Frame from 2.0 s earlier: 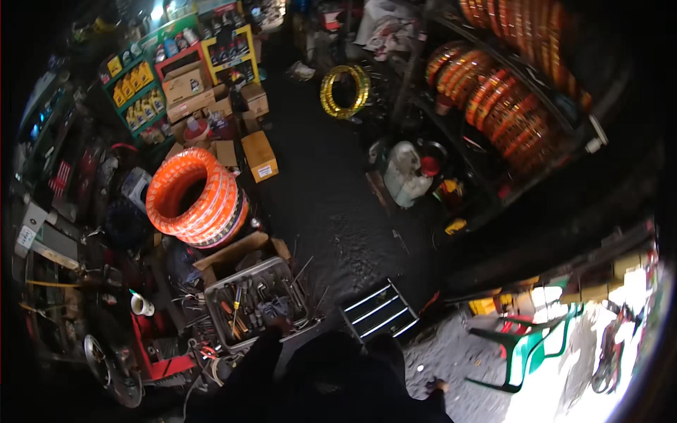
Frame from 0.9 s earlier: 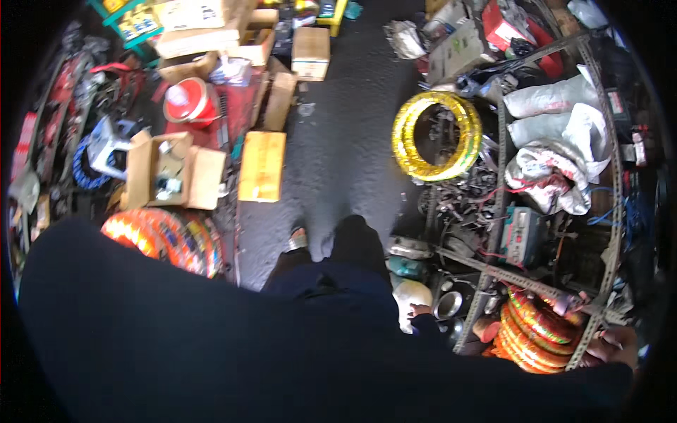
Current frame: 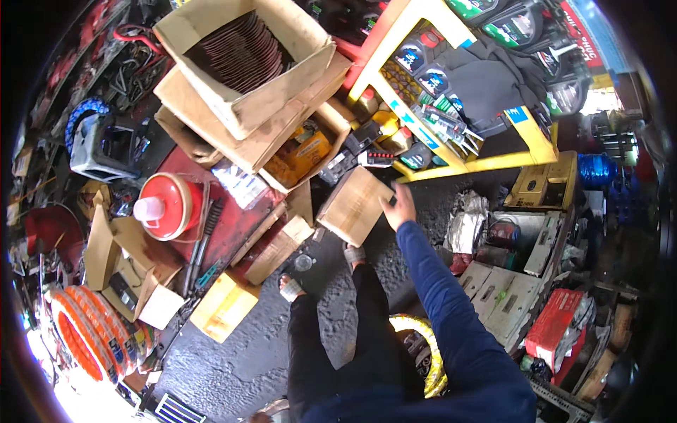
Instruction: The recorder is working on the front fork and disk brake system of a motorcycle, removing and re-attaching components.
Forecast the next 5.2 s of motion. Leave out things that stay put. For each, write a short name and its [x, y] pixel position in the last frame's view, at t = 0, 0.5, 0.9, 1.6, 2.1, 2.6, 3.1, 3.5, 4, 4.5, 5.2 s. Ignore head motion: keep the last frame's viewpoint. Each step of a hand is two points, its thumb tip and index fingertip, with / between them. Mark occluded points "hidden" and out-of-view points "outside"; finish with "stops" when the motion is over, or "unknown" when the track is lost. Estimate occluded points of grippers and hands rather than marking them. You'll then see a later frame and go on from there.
dark grey cloth: [489, 79] [489, 79] [454, 137] [299, 301] [259, 331] [231, 293] [231, 293] hidden hidden hidden hidden
black motorcycle battery: [376, 159] [376, 159] [376, 159] [376, 159] [376, 159] [408, 156] [297, 276] [215, 362] [152, 407] [129, 422] [90, 415]
left hand: [261, 413]/[257, 409] [359, 294]/[351, 287] [433, 161]/[424, 142] [301, 309]/[301, 308] [250, 338]/[249, 338] [338, 372]/[335, 372] [335, 401]/[342, 394] outside outside outside outside
right hand: [380, 203]/[392, 187] [474, 106]/[483, 91] [450, 215]/[466, 170] [314, 330]/[305, 321] [382, 149]/[364, 124] [416, 166]/[421, 137] [338, 292]/[335, 263] [213, 378]/[197, 359] [152, 415]/[139, 403] outside/[122, 418] unknown

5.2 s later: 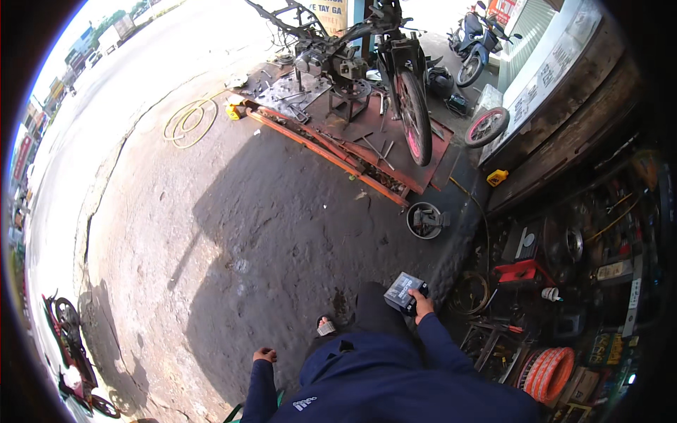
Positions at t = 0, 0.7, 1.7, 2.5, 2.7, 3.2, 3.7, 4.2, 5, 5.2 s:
black motorcycle battery: [405, 293] [359, 100] [354, 95] [354, 95] [354, 95] [354, 95] [354, 95] [354, 95] [348, 97] [352, 93]
motorcycle front fork with pink-rimmed wheel: [413, 114] [413, 114] [413, 114] [413, 114] [413, 114] [413, 114] [413, 114] [413, 114] [406, 133] [406, 138]
left hand: [274, 349]/[274, 349] [305, 192]/[300, 193] [343, 163]/[340, 160] [468, 198]/[461, 199] [477, 167]/[473, 170] [462, 116]/[457, 121] [447, 94]/[448, 97] [424, 118]/[431, 121] [417, 125]/[418, 132] [417, 127]/[418, 133]
right hand: [410, 290]/[413, 289] [364, 98]/[365, 103] [372, 225]/[370, 228] [521, 268]/[520, 272] [530, 226]/[526, 230] [488, 115]/[488, 116] [438, 70]/[436, 73] [378, 85]/[375, 84] [371, 103]/[365, 106] [373, 98]/[368, 100]

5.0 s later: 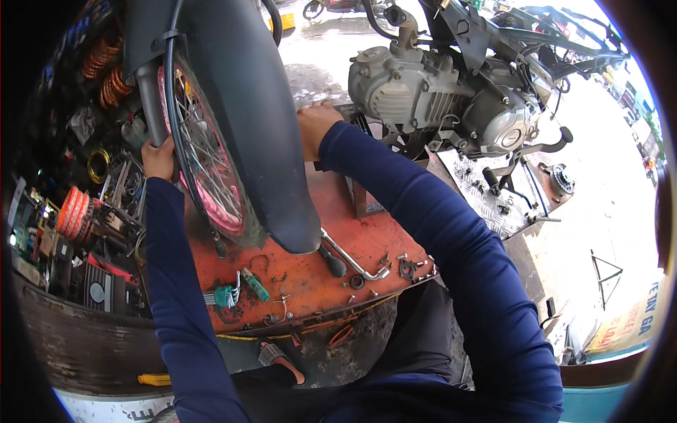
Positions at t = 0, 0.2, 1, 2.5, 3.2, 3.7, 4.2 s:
black motorcycle battery: [347, 118] [355, 130] [344, 151] [395, 172] [406, 214] [449, 249] [377, 171]
motorcycle front fork with pink-rimmed wheel: [201, 153] [201, 156] [207, 154] [178, 163] [166, 184] [166, 184] [172, 185]
perforated steel brake disc: [363, 133] [363, 133] [363, 133] [363, 133] [363, 133] [381, 153] [361, 141]
left hand: [174, 133]/[173, 140] [174, 132]/[174, 138] [177, 131]/[174, 138] [203, 158]/[184, 173] [349, 191]/[332, 178] [350, 176]/[363, 196] [184, 234]/[217, 212]
right hand: [299, 145]/[302, 131] [308, 156]/[310, 143] [352, 188]/[359, 136] [380, 202]/[410, 158] [399, 246]/[429, 202] [443, 274]/[474, 234] [374, 196]/[399, 155]

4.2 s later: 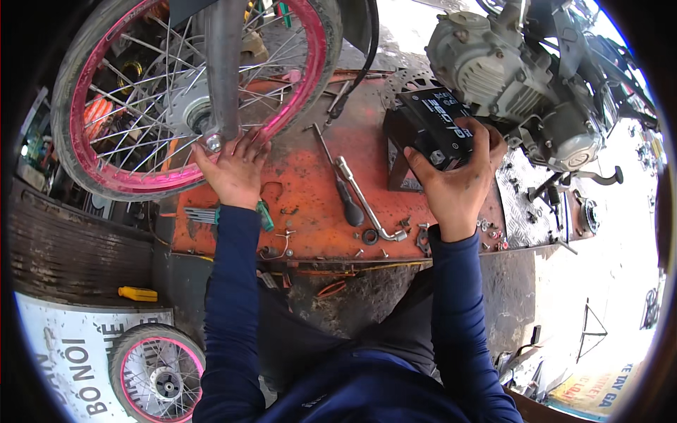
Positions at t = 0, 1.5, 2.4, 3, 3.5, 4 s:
black motorcycle battery: [432, 129] [434, 126] [418, 130] stops
motorcycle front fork with pink-rimmed wheel: [196, 95] [221, 59] [217, 52] [231, 64] [223, 55] [234, 56]
left hand: [195, 146]/[238, 130] [187, 91]/[233, 86] [189, 87]/[209, 85] [184, 95]/[210, 96] [194, 97]/[219, 82] [202, 93]/[240, 85]
right hand: [422, 154]/[463, 120] [416, 144]/[485, 130] [198, 53]/[202, 60] [194, 49]/[202, 56] [188, 45]/[201, 57] [357, 128]/[363, 124]

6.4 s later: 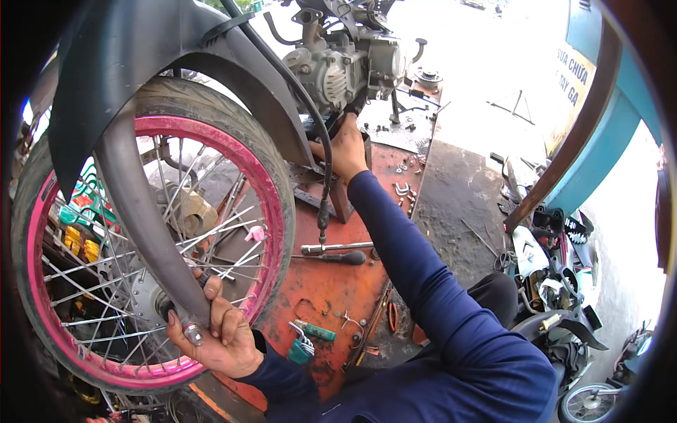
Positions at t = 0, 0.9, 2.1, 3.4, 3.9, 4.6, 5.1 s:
black motorcycle battery: [330, 127] [318, 131] [317, 131] [318, 137] [318, 137] [312, 134] [321, 131]
motorcycle front fork with pink-rimmed wheel: [150, 249] [169, 248] [170, 248] [173, 248] [178, 249] [172, 246] [159, 237]
left hand: [171, 312]/[199, 268] [170, 314]/[195, 267] [166, 314]/[194, 269] [162, 320]/[175, 280] [166, 321]/[175, 281] [170, 323]/[185, 279] [164, 318]/[192, 272]
right hand: [306, 145]/[341, 125] [305, 146]/[341, 119] [304, 146]/[340, 119] [357, 156]/[363, 138] [355, 155]/[363, 138] [315, 155]/[345, 120] [310, 148]/[350, 111]

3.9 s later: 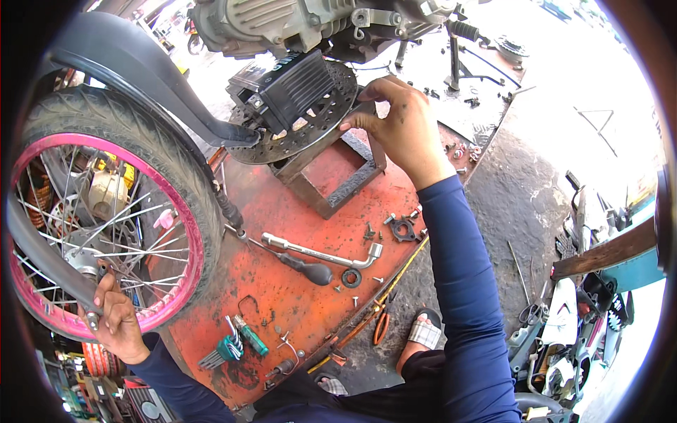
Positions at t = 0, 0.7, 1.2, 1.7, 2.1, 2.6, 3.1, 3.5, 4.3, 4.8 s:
black motorcycle battery: [284, 91] [274, 87] [300, 81] [310, 89] [313, 101] [389, 214] [340, 174] [336, 164] [472, 279] [484, 279]
motorcycle front fork with pink-rimmed wheel: [106, 227] [67, 234] [58, 228] [61, 222] [64, 218] [69, 214] [65, 221] [68, 225] [70, 244] [119, 249]
left hand: [83, 298]/[99, 259] [86, 299]/[105, 260] [87, 291]/[109, 255] [86, 281]/[106, 250] [88, 281]/[109, 250] [90, 277]/[112, 248] [90, 281]/[110, 252] [96, 281]/[116, 252] [95, 288]/[117, 251] [99, 289]/[114, 259]
right hand: [345, 125]/[370, 99] [264, 121]/[327, 65] [274, 107]/[348, 53] [286, 117]/[360, 62] [296, 115]/[362, 56] [378, 228]/[431, 198] [332, 184]/[362, 165] [330, 172]/[363, 153] [515, 276]/[520, 266] [493, 270]/[502, 265]

